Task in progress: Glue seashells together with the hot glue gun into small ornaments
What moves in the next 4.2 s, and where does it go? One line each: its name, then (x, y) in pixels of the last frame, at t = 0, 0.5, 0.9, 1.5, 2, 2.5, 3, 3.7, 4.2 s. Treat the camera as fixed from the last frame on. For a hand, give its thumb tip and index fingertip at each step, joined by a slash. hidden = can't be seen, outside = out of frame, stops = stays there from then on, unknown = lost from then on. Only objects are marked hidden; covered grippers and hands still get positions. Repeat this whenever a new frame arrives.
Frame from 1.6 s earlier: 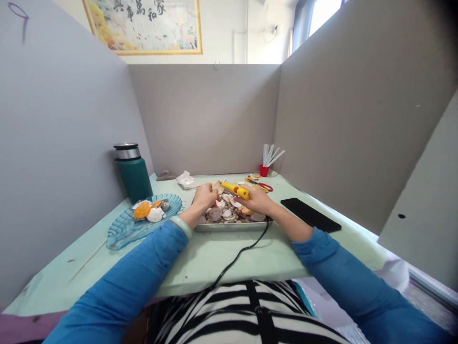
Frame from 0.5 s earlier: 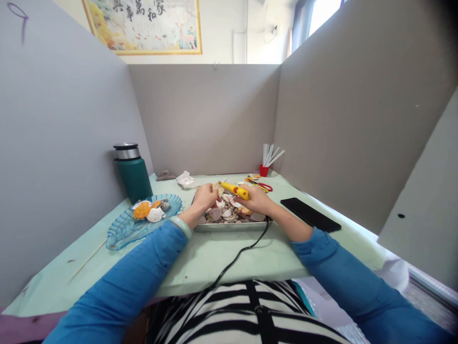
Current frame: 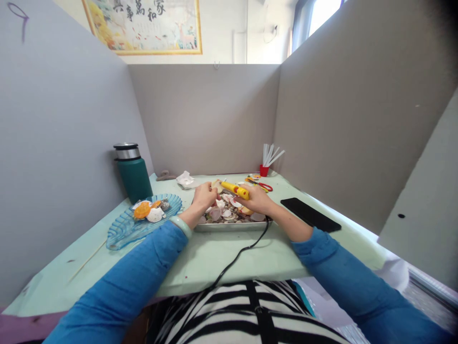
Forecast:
yellow hot glue gun: (238, 190) (239, 189) (237, 203) (238, 206) stops
right hand: (235, 199)/(240, 197) (236, 197)/(240, 195) (236, 212)/(239, 203) (252, 199)/(253, 197) (258, 196)/(254, 191) (258, 194)/(254, 189) (258, 196)/(253, 190) (255, 194)/(255, 186) (261, 198)/(259, 186)

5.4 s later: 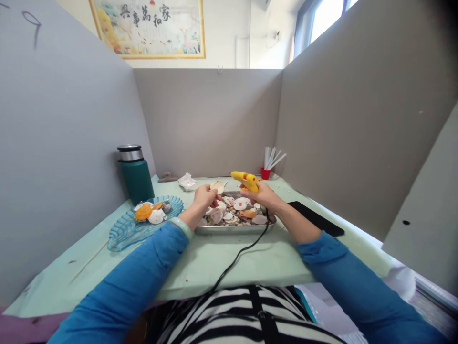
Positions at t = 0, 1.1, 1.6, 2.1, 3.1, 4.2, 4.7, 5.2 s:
yellow hot glue gun: (247, 180) (241, 188) stops
right hand: (243, 192)/(241, 188) (239, 200)/(238, 198) (238, 201)/(237, 198) (238, 201)/(238, 199) (240, 202)/(241, 201) (240, 198)/(242, 198) stops

